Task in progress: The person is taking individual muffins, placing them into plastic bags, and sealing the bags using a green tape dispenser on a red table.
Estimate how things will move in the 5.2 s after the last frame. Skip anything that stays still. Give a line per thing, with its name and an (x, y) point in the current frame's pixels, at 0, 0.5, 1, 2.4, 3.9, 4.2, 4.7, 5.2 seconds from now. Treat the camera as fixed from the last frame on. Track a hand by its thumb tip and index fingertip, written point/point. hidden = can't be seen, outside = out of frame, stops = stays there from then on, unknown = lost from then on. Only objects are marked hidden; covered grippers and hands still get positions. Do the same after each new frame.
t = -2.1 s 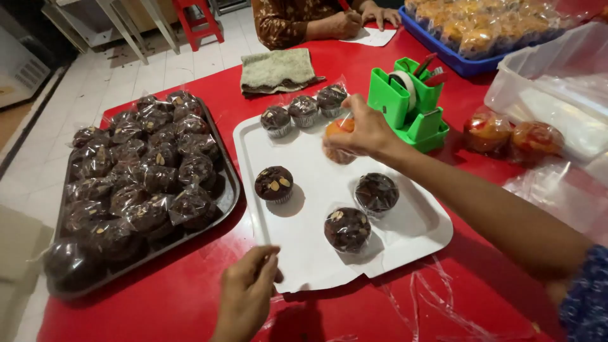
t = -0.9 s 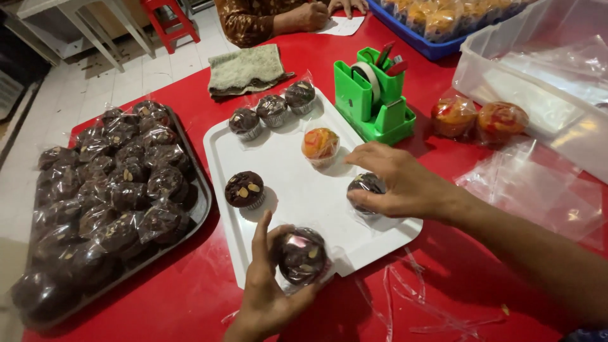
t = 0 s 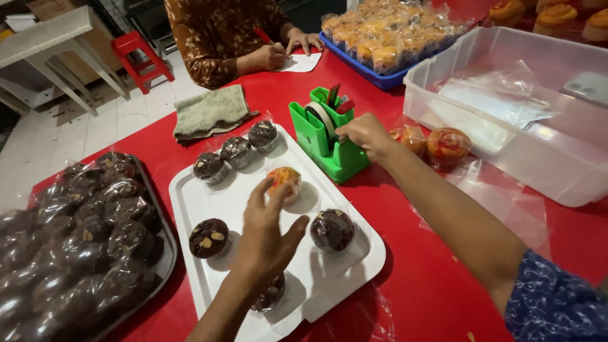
wrapped chocolate muffin: (269, 291) hidden hidden (265, 282) outside outside (315, 339) outside
left hand: (304, 223)/(288, 180) (344, 173)/(335, 132) (334, 167)/(341, 127) (283, 291)/(232, 241) outside outside outside/(289, 306) outside/(256, 305)
right hand: (336, 132)/(338, 136) (342, 130)/(339, 130) (347, 151)/(349, 150) (335, 231)/(338, 203) outside outside outside outside

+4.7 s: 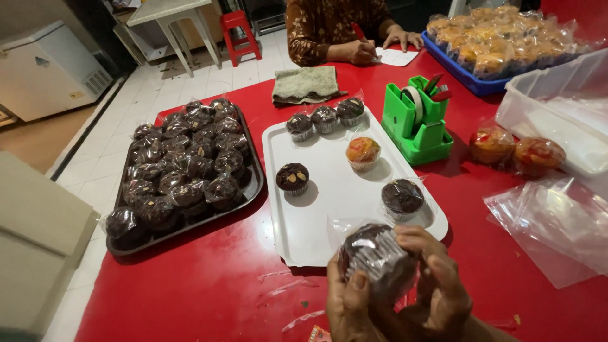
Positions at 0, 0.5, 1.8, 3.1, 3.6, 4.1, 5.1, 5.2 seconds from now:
wrapped chocolate muffin: (377, 261) (367, 257) (399, 288) (373, 279) (365, 288) (378, 277) (409, 285) (405, 285)
left hand: (361, 277)/(349, 244) (365, 256)/(342, 214) (388, 276)/(401, 245) (377, 290)/(364, 239) (366, 307)/(352, 234) (368, 312)/(348, 235) (414, 340)/(378, 243) (417, 318)/(375, 242)
right hand: (373, 282)/(438, 261) (400, 281)/(422, 292) (411, 275)/(431, 276) (382, 262)/(411, 234) (403, 339)/(379, 252) (397, 316)/(436, 240) (446, 300)/(413, 234) (436, 302)/(411, 234)

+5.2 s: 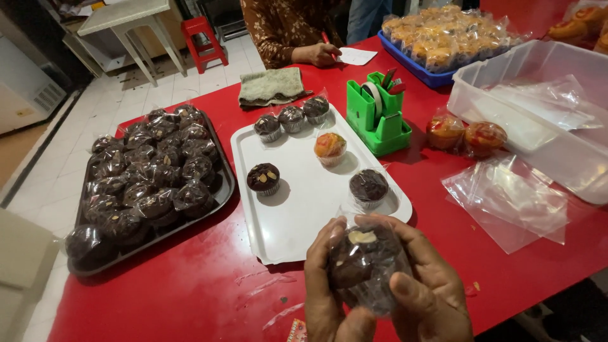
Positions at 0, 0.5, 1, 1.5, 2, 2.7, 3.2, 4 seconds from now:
wrapped chocolate muffin: (369, 268) (364, 272) (359, 274) (354, 265) (332, 266) (360, 286) (357, 295) (368, 281)
left hand: (380, 296)/(340, 231) (357, 279)/(333, 229) (335, 261)/(319, 205) (359, 299)/(374, 282) (328, 300)/(289, 249) (331, 278)/(324, 241) (335, 259)/(338, 244) (361, 252)/(351, 227)
right hand: (396, 278)/(373, 219) (390, 276)/(367, 224) (382, 262)/(351, 230) (379, 245)/(343, 228) (395, 288)/(374, 226) (367, 339)/(357, 239) (364, 340)/(343, 258) (373, 329)/(363, 239)

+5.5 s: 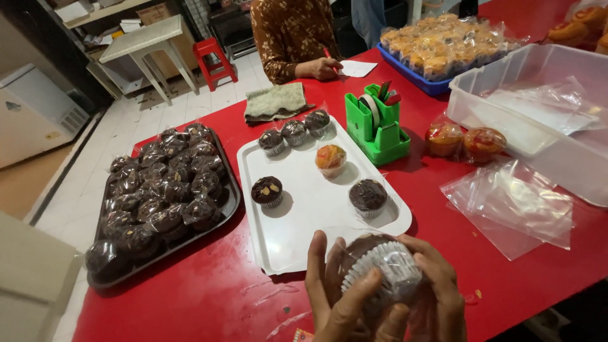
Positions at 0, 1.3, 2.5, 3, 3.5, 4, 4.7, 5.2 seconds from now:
wrapped chocolate muffin: (378, 274) (349, 267) (347, 267) (367, 231) (365, 169) (384, 157) (374, 167) (376, 179)
left hand: (399, 307)/(383, 279) (363, 287)/(333, 236) (365, 282)/(334, 242) (383, 245)/(363, 193) (378, 187)/(360, 137) (398, 179)/(383, 135) (394, 170)/(387, 131) (389, 191)/(383, 163)
right hand: (413, 307)/(416, 263) (374, 289)/(367, 274) (366, 276)/(378, 268) (389, 118)/(397, 124) (381, 128)/(385, 128) (388, 141)/(391, 141) (394, 159)/(396, 161) (402, 186)/(407, 198)

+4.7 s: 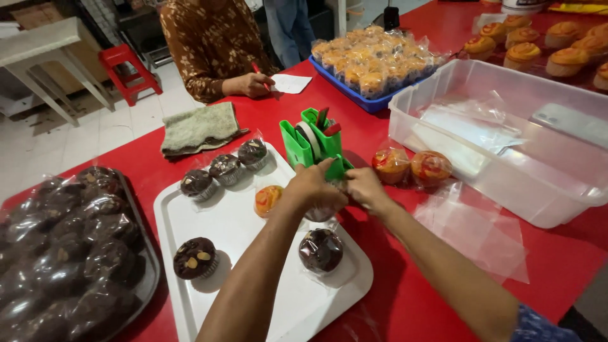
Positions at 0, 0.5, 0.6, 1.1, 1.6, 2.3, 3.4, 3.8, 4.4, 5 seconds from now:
wrapped chocolate muffin: (321, 206) (327, 259) (323, 274) (303, 318) (292, 334) outside outside outside outside outside
unwrapped chocolate almond muffin: (195, 258) (195, 258) (195, 258) (195, 258) (195, 258) (195, 258) (188, 260) (273, 284) (290, 290) (290, 290)
wrapped chocolate muffin: (198, 185) (198, 185) (198, 185) (198, 185) (198, 185) (198, 185) (198, 185) (198, 185) (186, 195) (224, 310)
wrapped chocolate muffin: (225, 169) (225, 169) (225, 169) (225, 169) (225, 169) (225, 169) (225, 169) (225, 169) (225, 169) (211, 170)
left hand: (343, 210)/(330, 161) (346, 272)/(332, 225) (340, 287)/(325, 235) (300, 324)/(296, 272) outside/(273, 310) outside/(251, 339) outside outside outside outside
right hand: (341, 190)/(343, 191) (363, 282)/(371, 291) (353, 300)/(371, 302) (333, 329)/(354, 333) outside/(351, 338) outside (200, 275)/(191, 245) (286, 314)/(275, 273) (212, 196)/(192, 180) (223, 182)/(203, 151)

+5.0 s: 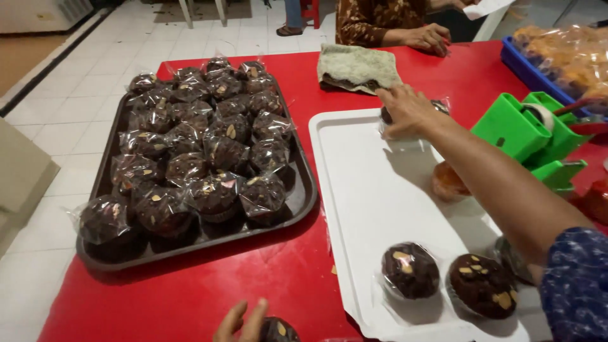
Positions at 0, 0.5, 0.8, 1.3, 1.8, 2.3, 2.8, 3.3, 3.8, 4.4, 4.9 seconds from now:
wrapped chocolate muffin: (275, 332) (318, 219) (346, 146) (340, 136) stops
wrapped chocolate muffin: (409, 271) (409, 271) (409, 271) (409, 271) (409, 271) (409, 271) (409, 271) (409, 271) (407, 272) (404, 273) outside
wrapped chocolate muffin: (392, 117) (428, 226) stops
wrapped chocolate muffin: (439, 110) (439, 110) (420, 119) (409, 134) outside outside stops
right hand: (385, 136)/(377, 93) (395, 163)/(394, 145) (401, 137)/(407, 98) (405, 147)/(390, 125) outside (583, 160)/(572, 152) (525, 140)/(524, 148) (531, 171)/(539, 174) (514, 179)/(517, 183) (597, 236)/(591, 225) outside/(582, 309)

